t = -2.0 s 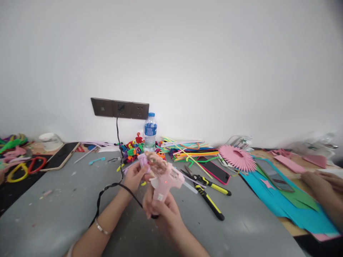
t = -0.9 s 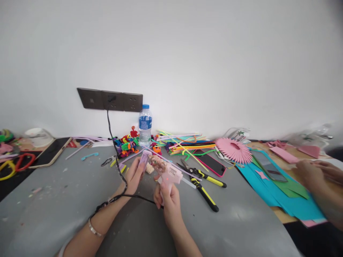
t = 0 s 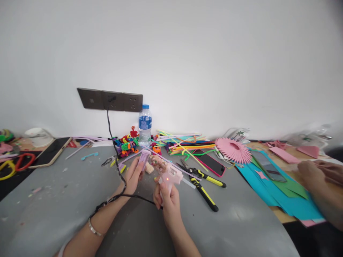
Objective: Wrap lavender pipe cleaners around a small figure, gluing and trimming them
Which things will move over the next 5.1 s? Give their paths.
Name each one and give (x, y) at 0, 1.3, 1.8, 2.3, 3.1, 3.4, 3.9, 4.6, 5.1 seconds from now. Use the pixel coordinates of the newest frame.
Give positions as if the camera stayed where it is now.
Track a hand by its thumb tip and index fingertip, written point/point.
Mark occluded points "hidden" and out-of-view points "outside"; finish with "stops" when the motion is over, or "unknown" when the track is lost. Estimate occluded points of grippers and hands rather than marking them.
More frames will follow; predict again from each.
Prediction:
pink hot glue gun: (168, 174) (159, 166) (49, 180) (57, 189) (57, 189) (57, 189) hidden hidden hidden
small lavender pipe cleaner figure: (143, 158) (141, 158) (139, 156) (131, 150) (134, 155) (139, 157) (144, 159) (149, 162) (149, 163)
long lavender pipe cleaner: (173, 165) (173, 165) (173, 165) (173, 165) (169, 162) (205, 139) (182, 147) (180, 155) (185, 158)
left hand: (143, 161)/(146, 165) (142, 157)/(145, 157) (140, 159)/(140, 169) (131, 154)/(139, 160) (137, 156)/(140, 156) (143, 158)/(145, 158) (148, 163)/(148, 156) (152, 166)/(151, 162) (154, 168)/(152, 162)
right hand: (163, 182)/(155, 183) (159, 172)/(149, 180) (59, 196)/(66, 176) (115, 169)/(110, 168) (188, 170)/(189, 174) (189, 159)/(188, 161) (160, 152)/(161, 149) (157, 159)/(160, 158) (157, 159)/(163, 160)

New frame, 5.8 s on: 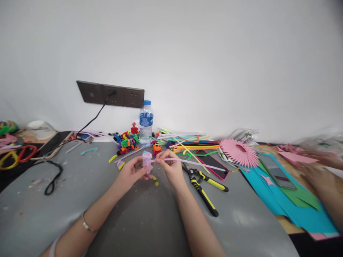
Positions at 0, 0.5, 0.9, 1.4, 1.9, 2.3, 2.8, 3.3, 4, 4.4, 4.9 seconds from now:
long lavender pipe cleaner: (188, 161) (194, 166) (190, 166) (198, 174) (201, 181) (194, 177) (201, 181) (204, 183) stops

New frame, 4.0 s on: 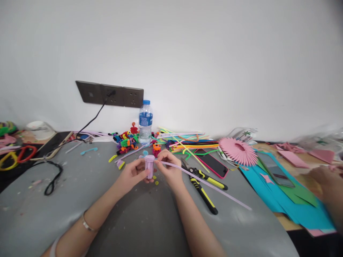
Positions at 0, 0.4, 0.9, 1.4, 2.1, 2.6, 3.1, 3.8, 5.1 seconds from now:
long lavender pipe cleaner: (202, 180) (202, 180) (203, 182) (203, 182) (203, 185) (200, 184) (198, 185) (198, 185) (193, 183)
left hand: (152, 170)/(156, 162) (151, 170)/(155, 163) (151, 170)/(153, 163) (153, 169)/(153, 165) (153, 171)/(152, 167) (150, 169)/(151, 168) (143, 163)/(147, 169) stops

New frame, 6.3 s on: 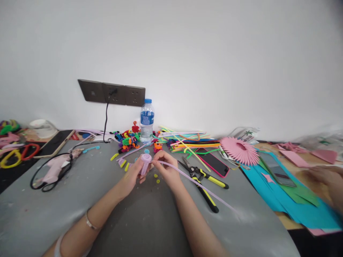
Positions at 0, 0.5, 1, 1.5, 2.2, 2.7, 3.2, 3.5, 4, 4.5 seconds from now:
small lavender pipe cleaner figure: (145, 163) (145, 164) (145, 164) (145, 164) (145, 164) (145, 164) (145, 164) (144, 163) (139, 159) (137, 157)
long lavender pipe cleaner: (195, 181) (194, 179) (194, 179) (194, 178) (194, 178) (191, 173) (187, 170) (189, 168) (183, 172) (177, 163)
left hand: (144, 159)/(148, 168) (144, 158)/(148, 169) (145, 158)/(148, 170) (144, 159)/(148, 169) (145, 159)/(148, 171) (145, 158)/(148, 170) (143, 158)/(150, 166) (142, 157)/(147, 167) (138, 152)/(141, 164) (137, 150)/(140, 162)
right hand: (152, 161)/(155, 163) (151, 162)/(154, 164) (152, 162)/(154, 164) (152, 161)/(154, 164) (152, 162)/(155, 164) (152, 162)/(155, 163) (157, 160)/(155, 163) (162, 155)/(156, 161) (153, 160)/(149, 163) (156, 156)/(155, 156)

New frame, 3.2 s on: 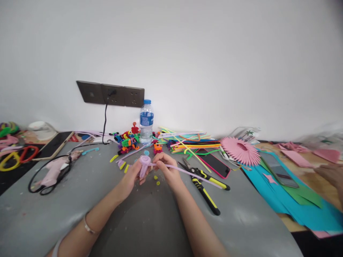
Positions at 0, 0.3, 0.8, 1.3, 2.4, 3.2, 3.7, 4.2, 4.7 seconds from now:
small lavender pipe cleaner figure: (144, 166) (144, 165) (138, 161) (136, 159) (139, 162) (139, 164) (139, 164) (141, 165) (143, 167)
long lavender pipe cleaner: (188, 172) (189, 170) (183, 174) (177, 164) (183, 169) (180, 166) (181, 164) (182, 164) (180, 155)
left hand: (142, 160)/(150, 168) (141, 159)/(147, 169) (137, 154)/(141, 165) (136, 152)/(140, 164) (137, 155)/(143, 166) (138, 155)/(143, 166) (140, 156)/(146, 168) (141, 157)/(146, 170) (143, 160)/(149, 174)
right hand: (156, 162)/(155, 165) (162, 157)/(155, 163) (153, 162)/(149, 165) (156, 158)/(154, 158) (153, 159)/(153, 164) stops

